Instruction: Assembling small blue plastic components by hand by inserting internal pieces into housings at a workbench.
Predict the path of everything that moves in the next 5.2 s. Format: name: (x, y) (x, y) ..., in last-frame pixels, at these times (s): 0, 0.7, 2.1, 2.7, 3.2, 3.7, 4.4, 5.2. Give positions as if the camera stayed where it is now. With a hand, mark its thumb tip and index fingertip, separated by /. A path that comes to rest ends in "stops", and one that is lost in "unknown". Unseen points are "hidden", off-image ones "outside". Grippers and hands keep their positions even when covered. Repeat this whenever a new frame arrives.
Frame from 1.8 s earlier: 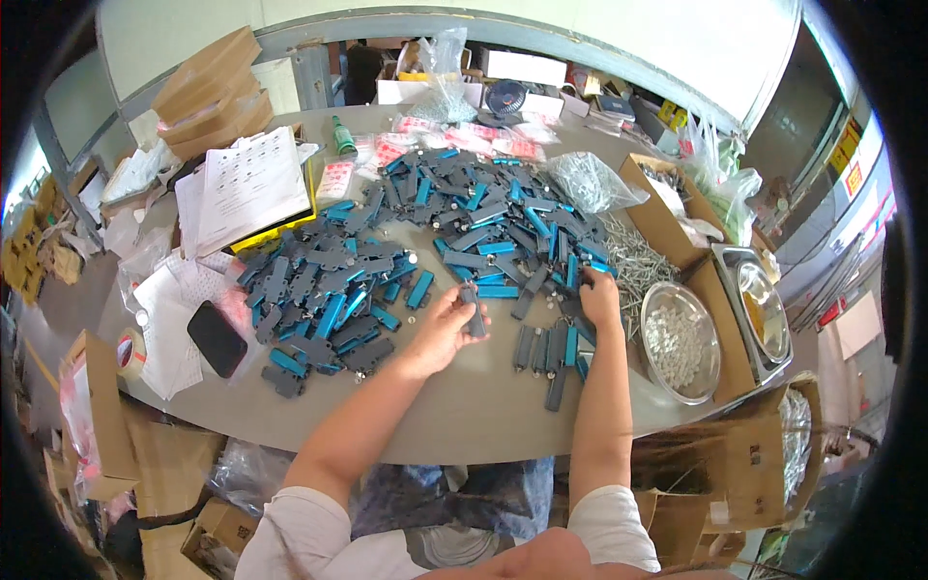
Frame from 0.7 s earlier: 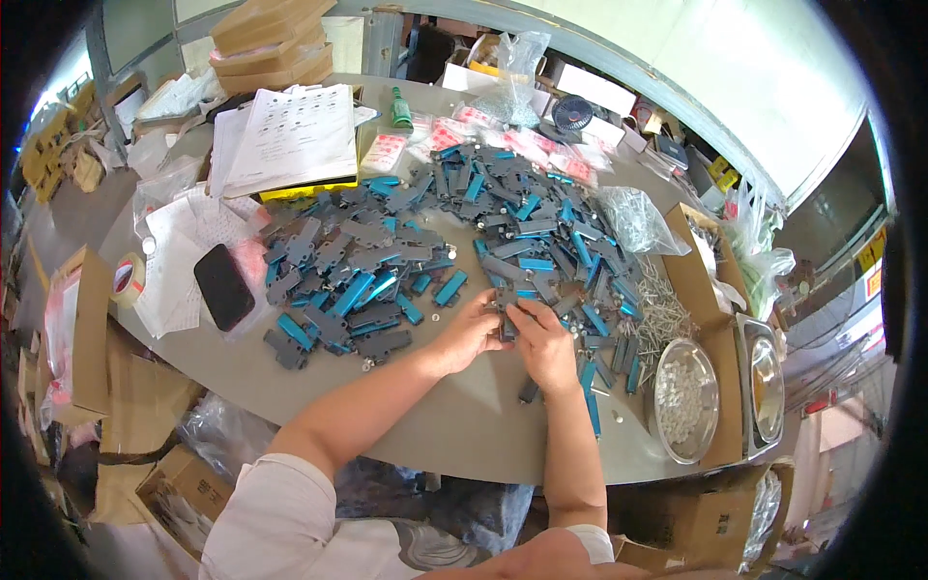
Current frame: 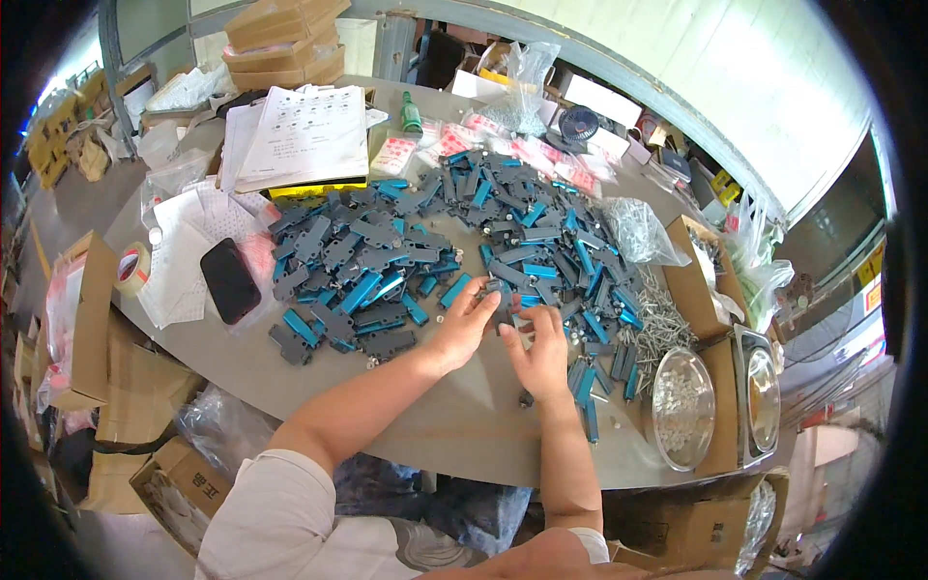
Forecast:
gray and blue plastic latch body: (500, 310) (452, 269) hidden hidden hidden hidden hidden hidden
gray plastic housing cover: (499, 299) (436, 255) hidden hidden hidden hidden hidden hidden
gray and blue plastic latch body: (540, 381) (540, 381) (531, 346) (524, 331) (517, 334) (518, 335) (522, 321) hidden
gray plastic housing cover: hidden hidden (606, 313) (625, 325) (531, 348) (523, 329) (523, 319) hidden
left hand: (497, 294)/(503, 287) (452, 265)/(460, 272) (516, 339)/(521, 338) (512, 330)/(520, 320) (503, 322)/(523, 322) (503, 326)/(515, 322) (501, 315)/(507, 306) (448, 264)/(432, 253)
right hand: (515, 324)/(523, 325) (561, 324)/(565, 323) (603, 322)/(608, 311) (615, 314)/(627, 306) (533, 336)/(533, 322) (535, 338)/(529, 328) (547, 315)/(548, 325) (590, 312)/(599, 302)

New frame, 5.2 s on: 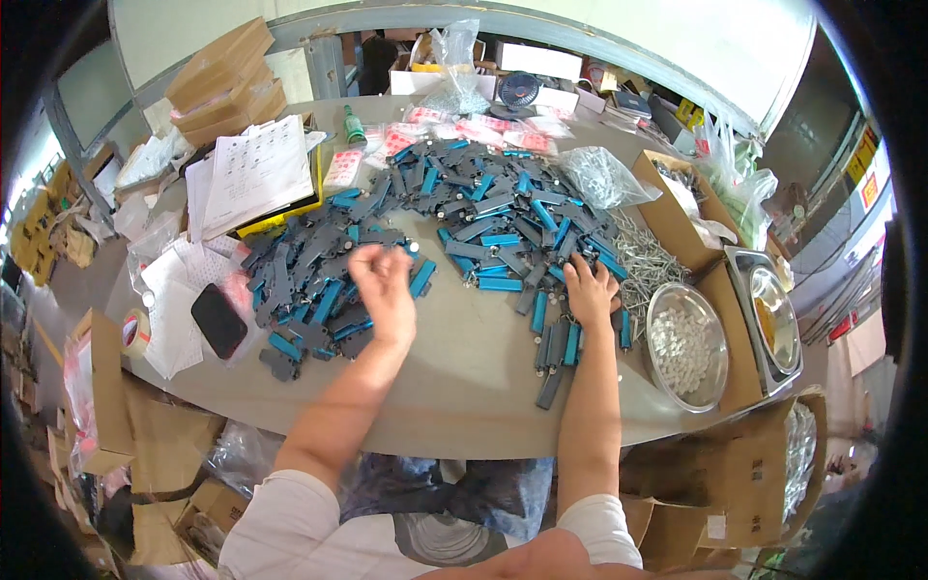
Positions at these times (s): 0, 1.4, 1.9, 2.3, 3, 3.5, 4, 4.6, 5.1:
gray and blue plastic latch body: (539, 310) (476, 308) (468, 311) (473, 297) (468, 287) (416, 262) hidden hidden hidden
gray plastic housing cover: hidden (546, 269) (514, 290) (481, 293) (465, 283) (394, 257) hidden hidden hidden
gray and blue plastic latch body: hidden hidden hidden hidden hidden (543, 343) (535, 347) (512, 331) (499, 312)
left hand: (401, 256)/(385, 249) (474, 294)/(480, 290) (456, 276)/(477, 294) (441, 268)/(473, 278) (451, 273)/(468, 267) (413, 254)/(424, 253) (529, 373)/(542, 349) (509, 339)/(513, 325) (491, 310)/(493, 303)
right hand: (567, 269)/(576, 257) (540, 276)/(546, 259) (503, 298)/(509, 288) (496, 290)/(502, 292) (471, 299)/(475, 315) (576, 269)/(580, 255) (577, 275)/(578, 257) (583, 280)/(577, 260) (591, 265)/(593, 255)

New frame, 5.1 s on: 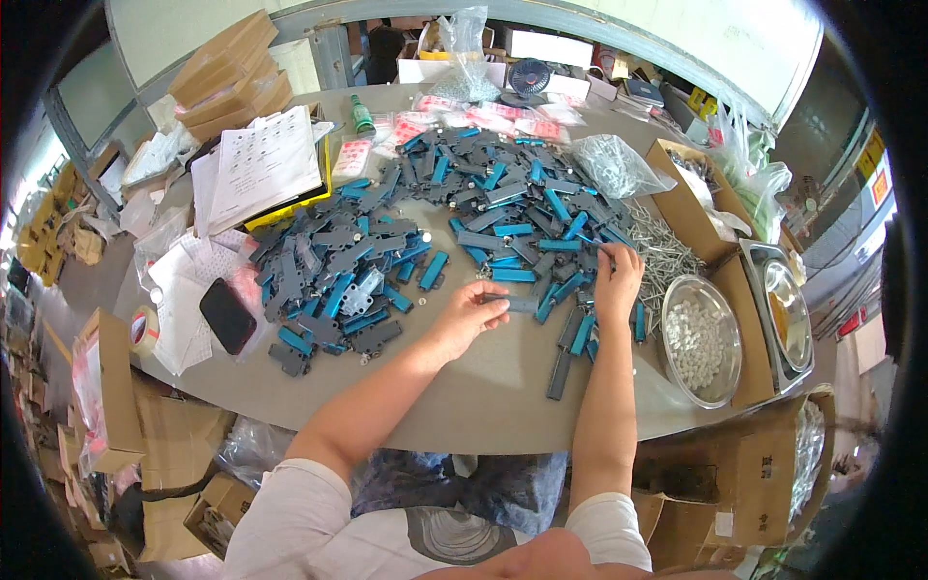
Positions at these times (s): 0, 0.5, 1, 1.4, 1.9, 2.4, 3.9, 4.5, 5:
gray and blue plastic latch body: (510, 303) (497, 300) (507, 289) (510, 285) (408, 214) hidden hidden hidden hidden
gray plastic housing cover: (606, 261) (511, 295) (522, 284) (512, 286) (407, 209) hidden hidden hidden hidden
gray and blue plastic latch body: (558, 374) (558, 374) (558, 374) (558, 374) (558, 374) (558, 374) (500, 299) (489, 277) (495, 278)
gray plastic housing cover: hidden hidden hidden hidden hidden hidden (611, 266) (505, 283) (499, 282)
left hand: (502, 302)/(505, 294) (485, 277)/(506, 284) (494, 289)/(505, 280) (490, 287)/(500, 274) (405, 234)/(388, 216) (545, 363)/(559, 339) (479, 267)/(513, 288) (486, 266)/(500, 262) (485, 268)/(502, 260)
right hand: (604, 256)/(607, 246) (509, 302)/(515, 285) (508, 293)/(517, 271) (528, 273)/(539, 291) (500, 306)/(508, 309) (690, 334)/(694, 320) (607, 270)/(617, 263) (509, 296)/(506, 299) (507, 294)/(509, 302)

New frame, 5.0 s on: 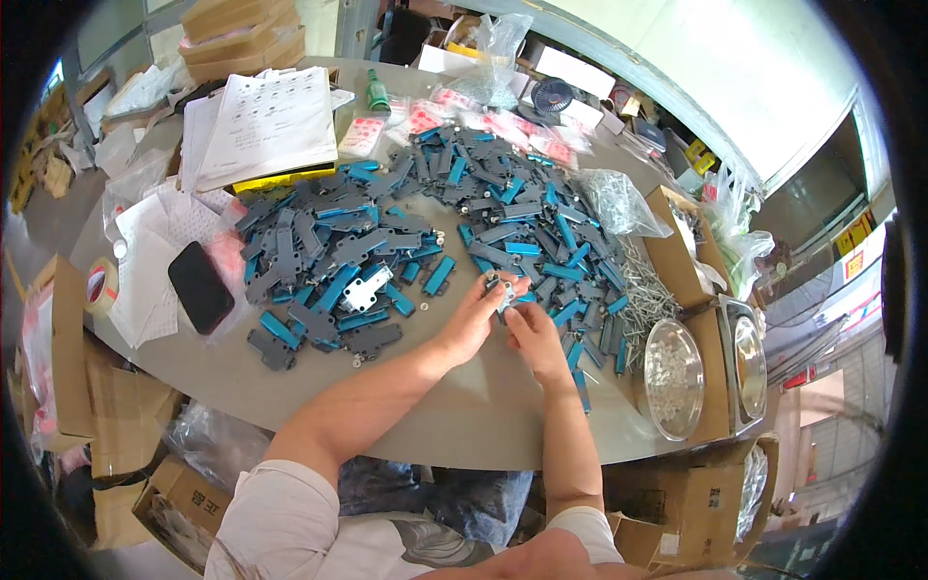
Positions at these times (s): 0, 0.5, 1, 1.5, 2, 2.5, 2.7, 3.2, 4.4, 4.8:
gray plastic housing cover: (505, 299) (493, 278) hidden hidden hidden hidden hidden hidden hidden hidden
gray and blue plastic latch body: hidden hidden hidden (560, 310) (492, 307) (490, 305) (495, 309) (505, 311) hidden hidden
gray plastic housing cover: hidden hidden hidden (591, 309) (535, 316) (508, 312) (507, 316) (511, 314) hidden hidden
left hand: (499, 284)/(513, 278) (502, 283)/(519, 296) (517, 309)/(516, 291) (546, 312)/(552, 302) (490, 315)/(491, 302) (490, 320)/(489, 312) (491, 320)/(494, 306) (495, 314)/(499, 302) (494, 306)/(505, 305) (496, 306)/(501, 297)
right hand: (509, 311)/(507, 319) (522, 303)/(520, 312) (576, 306)/(580, 287) (602, 292)/(604, 284) (547, 303)/(521, 309) (516, 319)/(513, 303) (517, 315)/(519, 304) (520, 309)/(526, 301) (509, 327)/(517, 321) (606, 294)/(618, 290)

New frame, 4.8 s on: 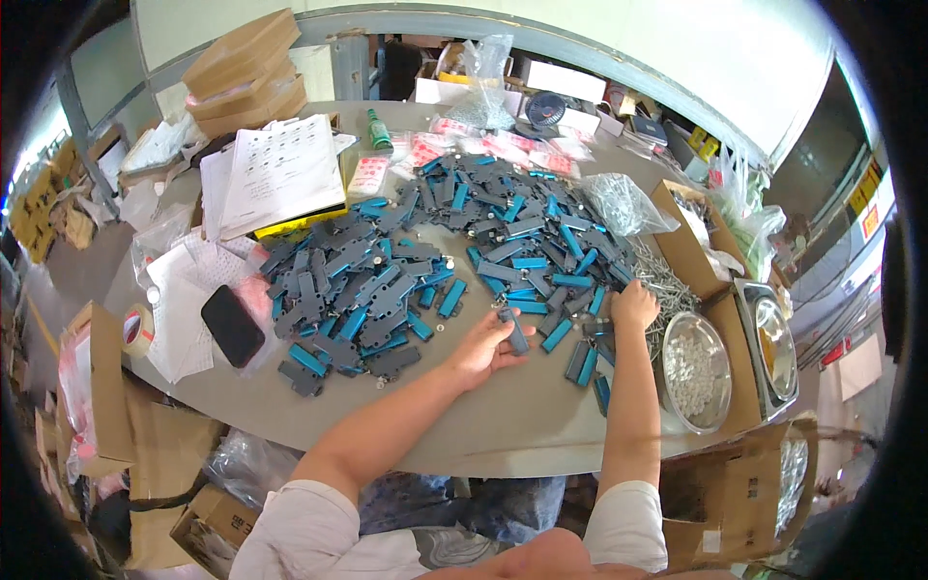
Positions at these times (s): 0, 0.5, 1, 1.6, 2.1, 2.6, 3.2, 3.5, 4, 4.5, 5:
gray and blue plastic latch body: (513, 331) (520, 331) (498, 313) (498, 309) (505, 308) (500, 301) hidden hidden hidden hidden hidden
gray plastic housing cover: hidden (628, 292) (506, 310) (503, 311) (508, 309) (496, 294) hidden hidden hidden hidden hidden
gray and blue plastic latch body: hidden hidden hidden hidden hidden hidden (578, 311) (509, 319) (523, 320) (503, 303) (512, 307)
left hand: (509, 319)/(515, 311) (515, 312)/(525, 306) (483, 294)/(514, 298) (497, 300)/(510, 296) (491, 295)/(506, 290) (506, 304)/(518, 308) (507, 319)/(513, 306) (510, 322)/(520, 322) (512, 329)/(520, 312) (497, 310)/(498, 296) (499, 314)/(507, 302)
right hand: (621, 295)/(633, 290) (627, 291)/(632, 292) (517, 331)/(518, 325) (515, 330)/(514, 322) (518, 320)/(528, 319) (530, 313)/(532, 321) (585, 320)/(579, 304) (537, 330)/(529, 317) (576, 310)/(584, 301) (576, 318)/(576, 302) (582, 309)/(582, 298)

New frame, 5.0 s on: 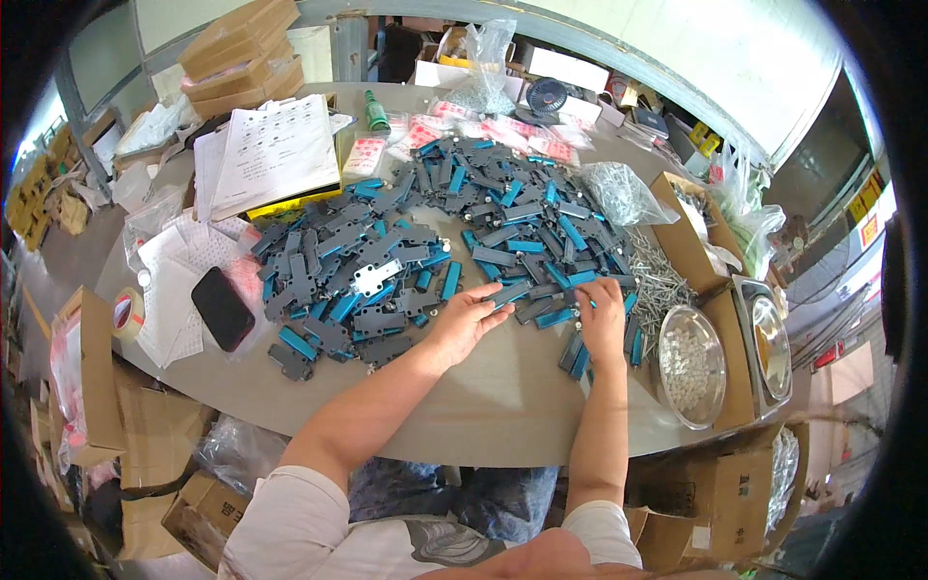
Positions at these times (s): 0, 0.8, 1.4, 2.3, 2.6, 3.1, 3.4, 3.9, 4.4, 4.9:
gray and blue plastic latch body: (508, 294) (501, 314) (506, 300) (495, 295) (495, 297) (492, 293) (495, 290) hidden hidden hidden
gray plastic housing cover: (589, 303) (524, 315) (510, 327) (496, 296) (496, 298) (493, 295) (492, 283) hidden hidden hidden
left hand: (494, 301)/(503, 288) (503, 298)/(513, 287) (506, 302)/(516, 288) (482, 280)/(498, 275) (483, 279)/(497, 272) (480, 279)/(495, 274) (499, 294)/(516, 299) (478, 282)/(479, 257) (507, 314)/(514, 302) (511, 317)/(519, 300)
right hand: (579, 298)/(579, 287) (531, 305)/(526, 296) (511, 310)/(525, 300) (500, 317)/(503, 317) (506, 310)/(500, 324) (499, 313)/(504, 319) (509, 309)/(512, 317) (575, 309)/(577, 295) (577, 301)/(589, 280) (610, 286)/(611, 285)

